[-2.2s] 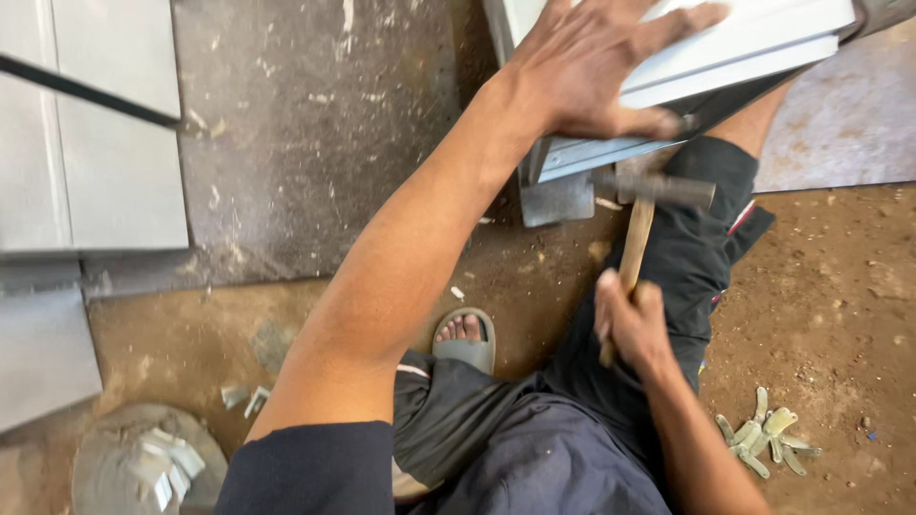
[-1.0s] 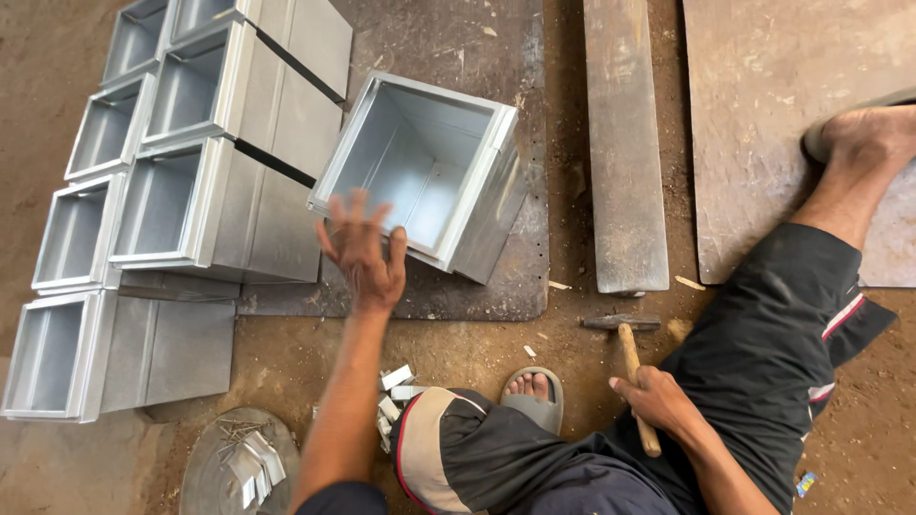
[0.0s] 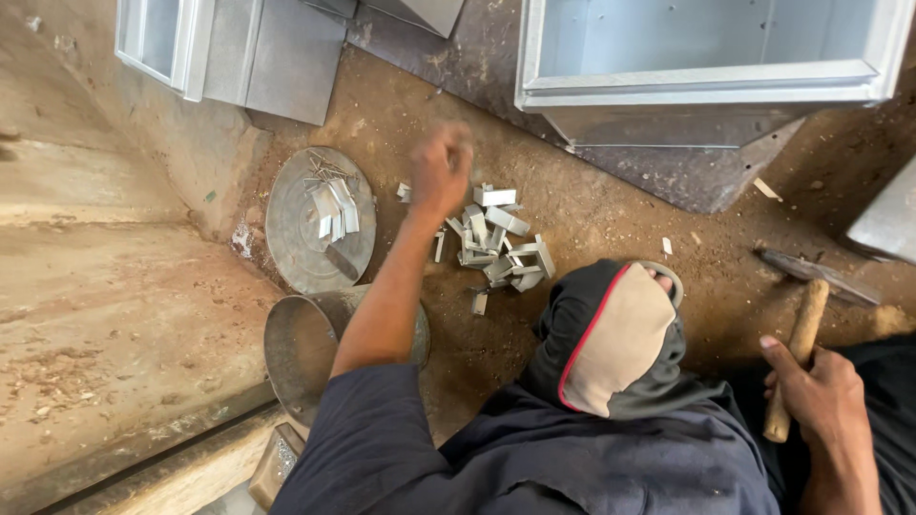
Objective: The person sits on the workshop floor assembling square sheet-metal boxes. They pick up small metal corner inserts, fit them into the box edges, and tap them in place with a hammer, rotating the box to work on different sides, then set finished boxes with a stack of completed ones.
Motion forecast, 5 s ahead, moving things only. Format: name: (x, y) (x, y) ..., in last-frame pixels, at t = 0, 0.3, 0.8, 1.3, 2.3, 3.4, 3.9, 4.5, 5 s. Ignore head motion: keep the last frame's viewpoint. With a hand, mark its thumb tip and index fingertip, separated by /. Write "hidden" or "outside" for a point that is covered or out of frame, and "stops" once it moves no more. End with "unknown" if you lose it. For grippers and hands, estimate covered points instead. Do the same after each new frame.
square sheet-metal box: (701, 60) (701, 60) (701, 60) (701, 60) (701, 60) outside outside outside outside
wooden-handled hammer: (801, 336) (799, 332) (796, 328) (796, 339) (796, 339) (796, 339) (776, 331) outside outside
L-shaped metal corner insert: (497, 197) (498, 197) (575, 195) (754, 257) outside (870, 128) (891, 126) outside outside
left hand: (468, 146)/(467, 132) (478, 204)/(491, 189) (579, 218)/(570, 204) (742, 287)/(770, 265) (836, 194)/outside (831, 152)/outside (843, 159)/outside outside outside
right hand: (767, 344)/(778, 374) (756, 344)/(781, 381) (780, 321)/(816, 333) (750, 275)/(747, 262) outside (893, 133)/(898, 118) (755, 328)/(766, 343) outside/(888, 273) outside

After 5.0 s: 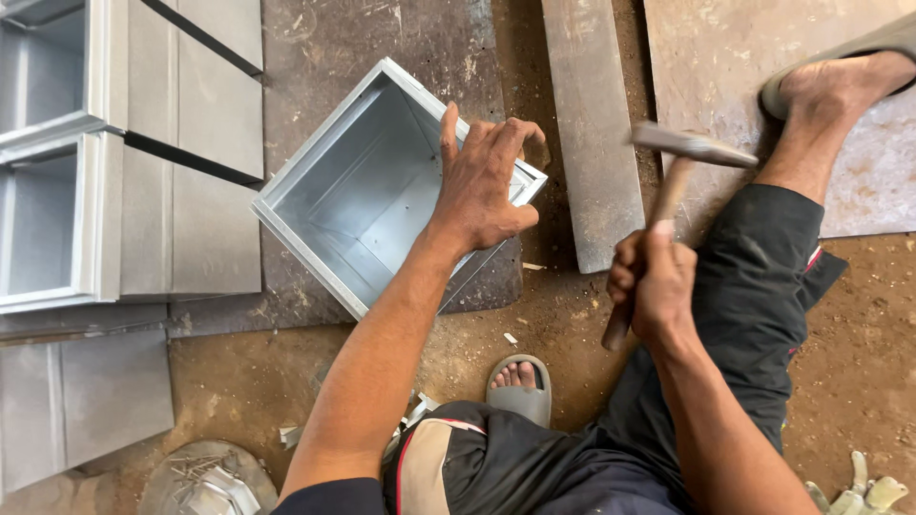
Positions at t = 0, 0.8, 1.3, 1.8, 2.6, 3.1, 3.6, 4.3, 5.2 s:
square sheet-metal box: (394, 190) (397, 192) (392, 191) (382, 190) (425, 215) (475, 224) (500, 254) (526, 119) (538, 146)
wooden-handled hammer: (663, 215) (585, 258) (580, 253) (574, 265) (589, 362) (589, 362) (589, 362) (589, 362) (621, 361)
left hand: (521, 208)/(537, 139) (525, 204)/(537, 145) (522, 197)/(531, 142) (526, 198)/(529, 147) (565, 246)/(602, 186) (632, 258)/(668, 192) (517, 174)/(537, 130) (618, 177)/(680, 111) (733, 121)/(693, 129)
right hand: (646, 227)/(623, 269) (587, 259)/(564, 292) (590, 258)/(563, 292) (581, 266)/(567, 307) (589, 231)/(592, 221) (596, 217)/(599, 196) (612, 286)/(614, 281) (632, 227)/(627, 214) (611, 378)/(618, 388)

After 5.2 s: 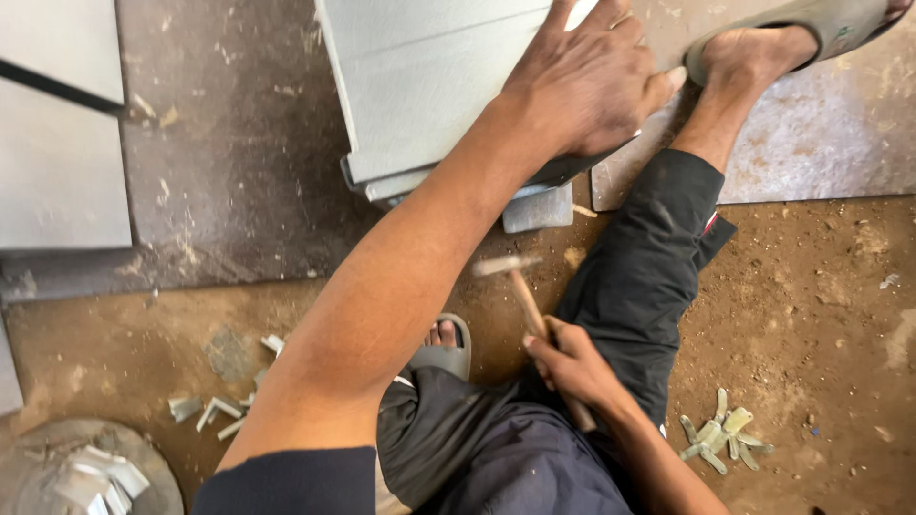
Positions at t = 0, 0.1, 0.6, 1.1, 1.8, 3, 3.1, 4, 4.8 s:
square sheet-metal box: (465, 86) (464, 93) (457, 107) (458, 105) (458, 100) (459, 96) (461, 117) hidden (462, 104)
wooden-handled hammer: (540, 326) (548, 311) (572, 233) (572, 228) (562, 228) (567, 225) (584, 231) (578, 235) (557, 268)
left hand: (671, 80)/(629, 86) (671, 77)/(630, 85) (675, 72)/(628, 92) (679, 68)/(636, 64) (669, 74)/(628, 85) (678, 61)/(640, 45) (666, 74)/(626, 85) unknown
right hand: (528, 339)/(534, 348) (550, 324)/(551, 340) (578, 242)/(576, 275) (575, 241)/(576, 268) (574, 242)/(577, 274) (575, 246)/(576, 276) (581, 244)/(578, 272) (577, 245)/(579, 275) (563, 282)/(559, 313)

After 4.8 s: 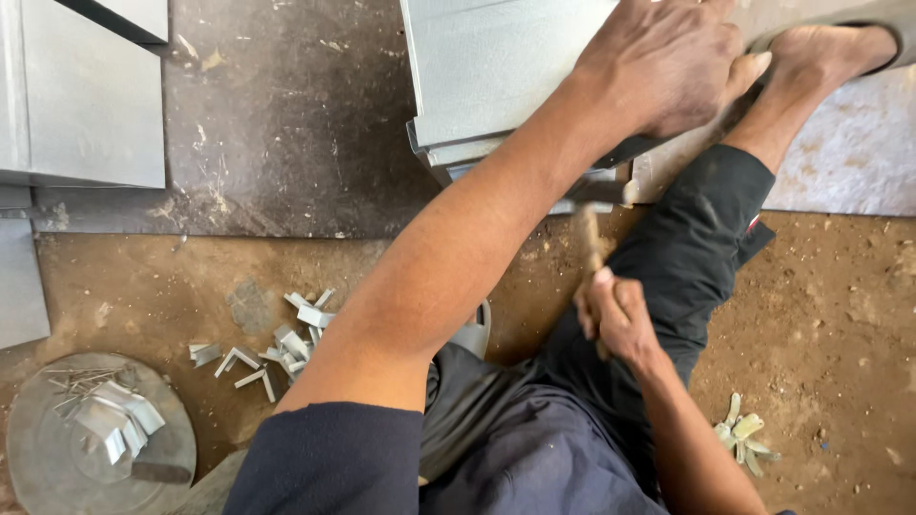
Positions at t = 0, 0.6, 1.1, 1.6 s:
square sheet-metal box: (522, 74) (531, 3) (545, 32) (552, 2)
wooden-handled hammer: (594, 255) (560, 314) stops
left hand: (756, 53)/(698, 72) (738, 68)/(720, 42) (474, 284)/(471, 258) (460, 170)/(435, 114)
right hand: (596, 271)/(587, 301) (643, 158)/(660, 159) (656, 151)/(661, 121) (674, 149)/(683, 134)

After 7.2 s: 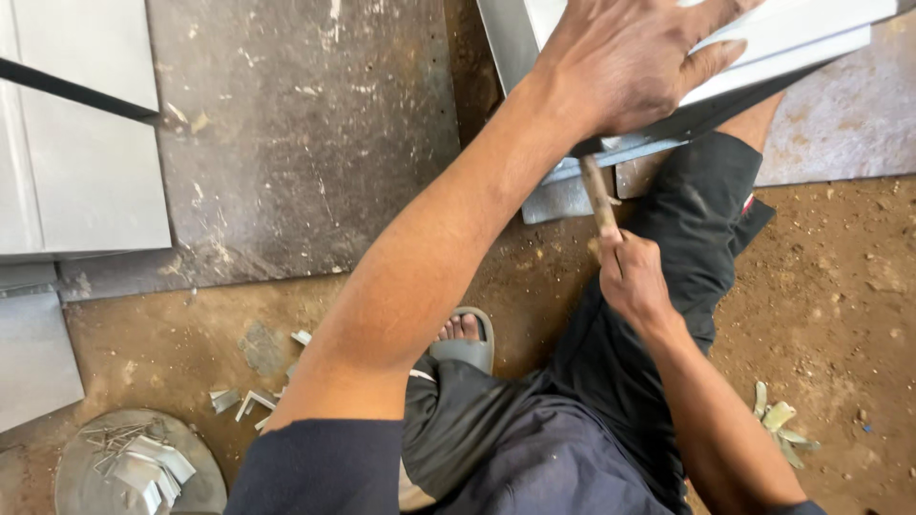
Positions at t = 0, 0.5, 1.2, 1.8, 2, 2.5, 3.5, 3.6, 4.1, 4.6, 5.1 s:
square sheet-metal box: (680, 72) (680, 82) (658, 53) (314, 100) (285, 106) (286, 104) (354, 177) stops
wooden-handled hammer: (603, 212) (596, 217) (582, 313) (556, 315) (554, 310) (554, 311) (555, 321) stops
L-shaped metal corner insert: hidden hidden hidden hidden hidden hidden hidden hidden hidden (286, 359) (378, 295)
left hand: (747, 42)/outside (732, 54)/(740, 25) (618, 110)/outside (253, 177)/(214, 135) (242, 192)/(159, 171) (355, 198)/(302, 207) (202, 337)/(199, 337) (264, 354)/(257, 354) (288, 358)/(271, 356) (297, 380)/(284, 370) (373, 294)/(373, 290)
right hand: (599, 237)/(595, 258) (590, 241)/(602, 273) (553, 324)/(568, 349) (525, 317)/(545, 327) (526, 314)/(546, 318) (530, 305)/(549, 315) (564, 311)/(585, 299) (576, 300)/(592, 284) (580, 315)/(590, 302) (576, 329)/(582, 327) (493, 293)/(481, 289)

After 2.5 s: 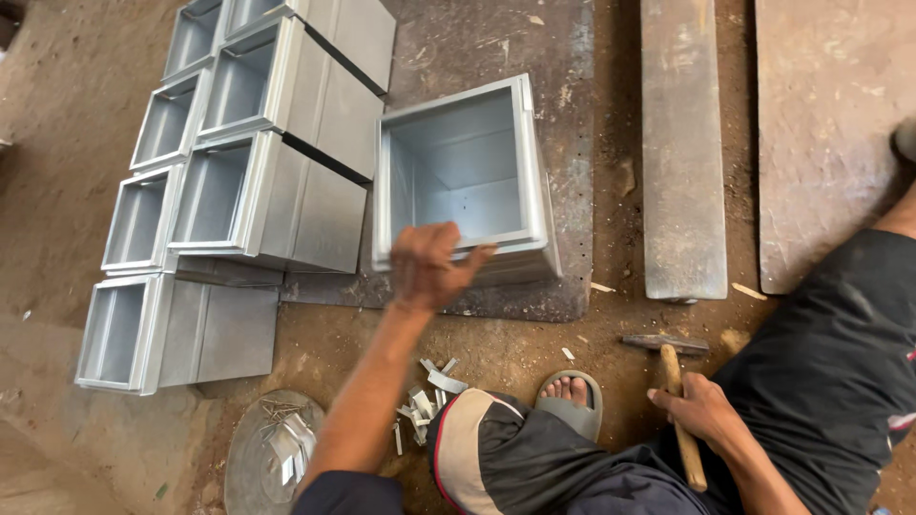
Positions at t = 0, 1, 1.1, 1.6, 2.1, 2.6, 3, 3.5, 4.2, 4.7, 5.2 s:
square sheet-metal box: (461, 182) (498, 239) (498, 239) (498, 239) (498, 239) (498, 239) (498, 239) (455, 190) (472, 204) (478, 210) (462, 201)
wooden-handled hammer: (677, 401) (675, 409) (675, 409) (675, 409) (675, 409) (675, 409) (675, 409) (675, 409) (675, 409) (676, 405) (674, 337)
L-shaped metal corner insert: hidden hidden hidden hidden (412, 386) (499, 339) (589, 317) (601, 300) (589, 269) (601, 260) (591, 192)
left hand: (497, 252)/(456, 254) (362, 346)/(360, 346) (397, 377)/(392, 375) (414, 386)/(402, 381) (416, 407)/(408, 396) (496, 338)/(496, 335) (594, 295)/(593, 305) (504, 274)/(487, 245) (572, 301)/(613, 237) (579, 283)/(606, 236) (580, 217)/(590, 172)
right hand: (652, 394)/(674, 411) (692, 408)/(720, 401) (708, 399)/(731, 386) (711, 415)/(726, 404) (702, 427)/(711, 428) (606, 359)/(595, 356) (601, 325)/(594, 314) (626, 300)/(610, 294) (600, 265)/(608, 248) (654, 381)/(685, 364) (676, 340)/(658, 361)

